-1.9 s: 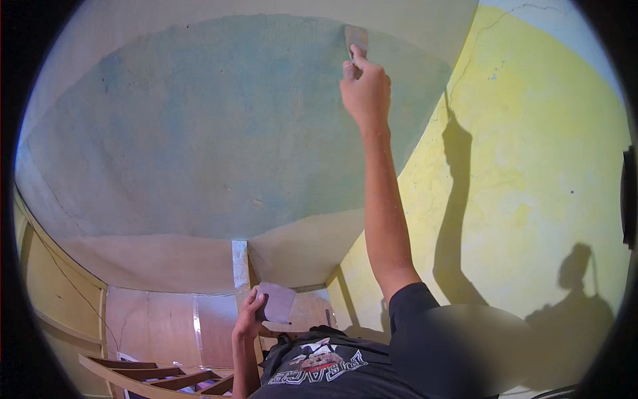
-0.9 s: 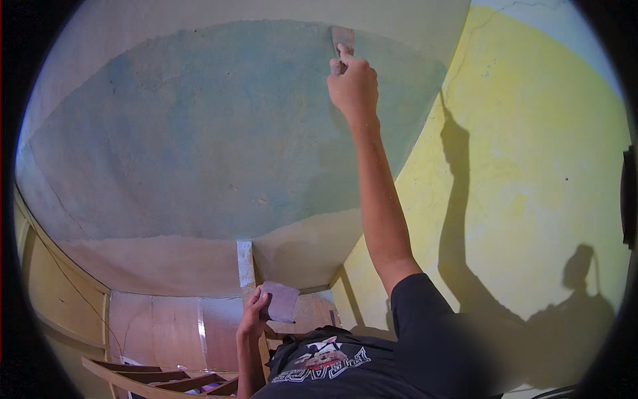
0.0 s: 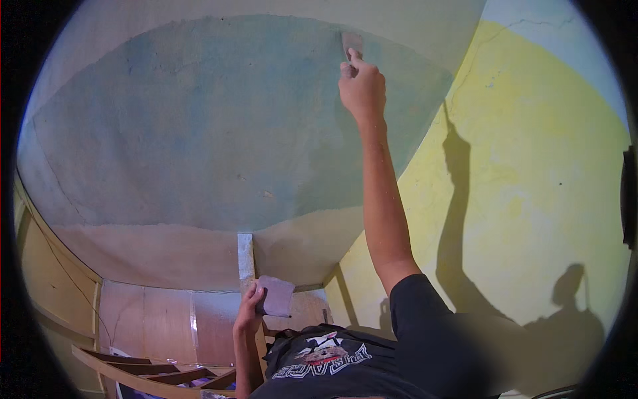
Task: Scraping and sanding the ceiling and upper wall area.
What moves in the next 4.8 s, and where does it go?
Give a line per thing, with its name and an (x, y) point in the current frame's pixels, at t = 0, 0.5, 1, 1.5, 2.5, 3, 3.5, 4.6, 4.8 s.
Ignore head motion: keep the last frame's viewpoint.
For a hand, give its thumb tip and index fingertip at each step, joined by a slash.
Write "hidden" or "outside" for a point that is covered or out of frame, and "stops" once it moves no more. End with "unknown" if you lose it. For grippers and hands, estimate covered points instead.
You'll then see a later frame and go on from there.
yellow-handled putty knife: (353, 51) (371, 52) (371, 51) (363, 52) (374, 51) (350, 94) (343, 172) (358, 221) (351, 232)
left hand: (261, 288)/(266, 280) (258, 286)/(263, 279) (261, 286)/(266, 278) (262, 287)/(267, 280) (261, 285)/(265, 279) (265, 285)/(270, 280) (261, 291)/(265, 283) (282, 300)/(272, 286) (277, 296)/(268, 283)
right hand: (348, 67)/(352, 53) (365, 67)/(368, 54) (365, 63)/(367, 51) (358, 64)/(361, 52) (368, 66)/(371, 54) (344, 109)/(352, 92) (339, 188)/(351, 167) (363, 232)/(360, 220) (355, 236)/(349, 229)

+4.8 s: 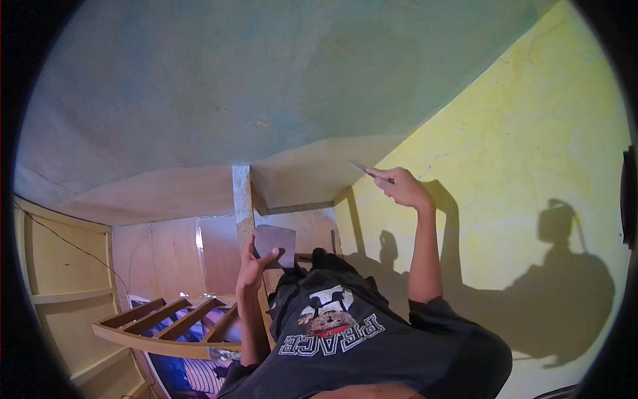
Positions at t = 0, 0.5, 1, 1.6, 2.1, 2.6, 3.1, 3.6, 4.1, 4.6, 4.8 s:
yellow-handled putty knife: (372, 173) (353, 145) (355, 149) (352, 156) (350, 157) (350, 157) (352, 157) (353, 157) (353, 157) (347, 158) (347, 157)
folded sandpaper sheet: (275, 246) (275, 247) (283, 232) (285, 233) (281, 236) (277, 239) (277, 241) (275, 243) (275, 244) (281, 244) (281, 244)
left hand: (279, 250)/(268, 232) (280, 251)/(266, 236) (287, 235)/(272, 223) (289, 235)/(274, 224) unknown
right hand: (377, 179)/(370, 168) (359, 149)/(353, 144) (355, 151)/(350, 147) (352, 152)/(346, 149) (349, 153)/(343, 151) (349, 154)/(344, 151) (353, 153)/(348, 151) (353, 153)/(347, 151) (350, 153)/(344, 150) stops

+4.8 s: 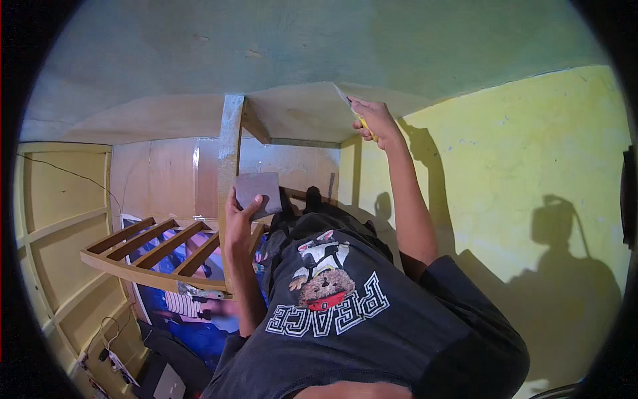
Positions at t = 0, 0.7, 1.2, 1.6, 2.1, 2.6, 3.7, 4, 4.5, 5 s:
yellow-handled putty knife: (354, 108) (346, 108) (338, 107) (342, 107) (338, 109) (342, 107) (345, 107) (342, 107) (328, 104) (315, 103)
folded sandpaper sheet: (257, 194) (259, 200) (271, 198) (280, 203) (265, 195) (247, 197) (239, 208) (237, 209) (232, 216) (226, 220)
left hand: (260, 197)/(249, 181) (263, 202)/(251, 187) (275, 202)/(258, 186) (283, 205)/(267, 190) (269, 199)/(251, 184) (248, 200)/(232, 186) (244, 210)/(227, 196) (243, 212)/(225, 197) (237, 219)/(220, 205) (229, 221)/(212, 209)
right hand: (354, 104)/(348, 100) (350, 104)/(344, 99) (341, 103)/(333, 99) (340, 103)/(332, 100) (336, 103)/(331, 104) (339, 102)/(335, 105) (342, 97)/(339, 104) (340, 98)/(338, 104) (325, 97)/(322, 101) (312, 96)/(310, 101)

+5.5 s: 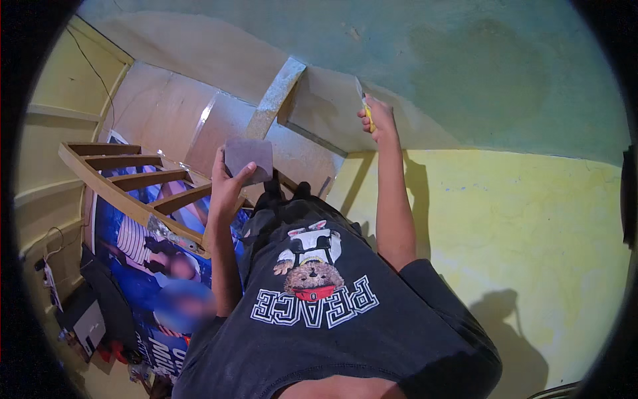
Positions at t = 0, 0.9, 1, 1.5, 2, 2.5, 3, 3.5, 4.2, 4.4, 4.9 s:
yellow-handled putty knife: (365, 103) (353, 97) (351, 98) (349, 128) (352, 143) (371, 183) (359, 197) (356, 199) (353, 201) (356, 202) (362, 198)
folded sandpaper sheet: (249, 161) (240, 154) (240, 156) (270, 129) (322, 117) (337, 139) (333, 155) (326, 162) (326, 167) (322, 168) (322, 179)
left hand: (256, 166)/(241, 146) (244, 158)/(233, 142) (244, 158)/(234, 142) (265, 129)/(266, 124) (318, 114)/(322, 110) (334, 140)/(340, 138) (327, 158)/(332, 156) (321, 165)/(325, 158) (317, 171)/(320, 166) (318, 173)/(320, 168) (316, 177)/(323, 171)
right hand: (368, 98)/(362, 100) (353, 92)/(350, 96) (351, 92)/(348, 95) (351, 125)/(350, 119) (359, 158)/(360, 145) (380, 183)/(366, 180) (370, 194)/(359, 204) (364, 196)/(350, 196) (364, 198)/(351, 191) (363, 200)/(350, 194) (367, 197)/(356, 190)

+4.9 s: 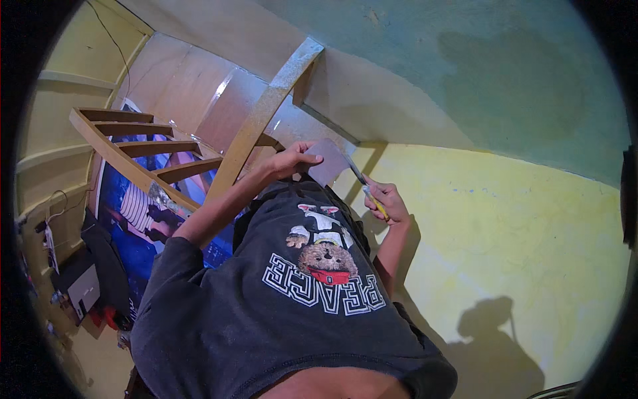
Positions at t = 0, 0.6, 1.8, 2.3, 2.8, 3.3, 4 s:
yellow-handled putty knife: (366, 186) (355, 164) (339, 160) (343, 159) (351, 154) (373, 156) (390, 108)
folded sandpaper sheet: (327, 162) (313, 131) (310, 119) (305, 118) (309, 119) (310, 118) (299, 132)
left hand: (320, 158)/(329, 154) (307, 130)/(309, 126) (306, 122)/(311, 116) (303, 125)/(306, 115) (304, 127)/(306, 117) (304, 120)/(309, 116) (295, 140)/(295, 135)
right hand: (371, 185)/(361, 177) (355, 170)/(352, 158) (340, 165)/(337, 150) (358, 159)/(347, 168) (365, 153)/(359, 172) (386, 160)/(374, 160) (385, 108)/(390, 97)

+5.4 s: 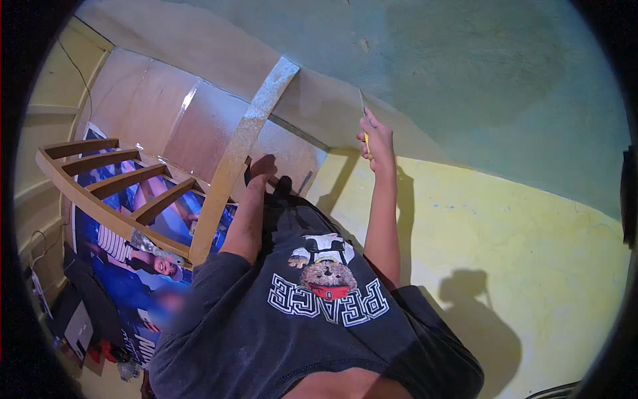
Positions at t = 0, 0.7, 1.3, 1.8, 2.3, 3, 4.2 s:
yellow-handled putty knife: (365, 120) (366, 121) (366, 120) (363, 117) (357, 112) (353, 113) (346, 108)
folded sandpaper sheet: (263, 166) (286, 145) (300, 137) (296, 136) (293, 139) stops
left hand: (273, 164)/(270, 163) (283, 149)/(280, 147) (297, 139)/(303, 132) (291, 142)/(296, 133) (289, 144)/(296, 135) (290, 143)/(297, 132) (290, 146)/(296, 139)
right hand: (362, 119)/(366, 110) (360, 117)/(361, 109) (365, 116)/(365, 108) (361, 114)/(360, 104) (355, 109)/(355, 101) (354, 110)/(355, 101) (348, 104)/(347, 96)

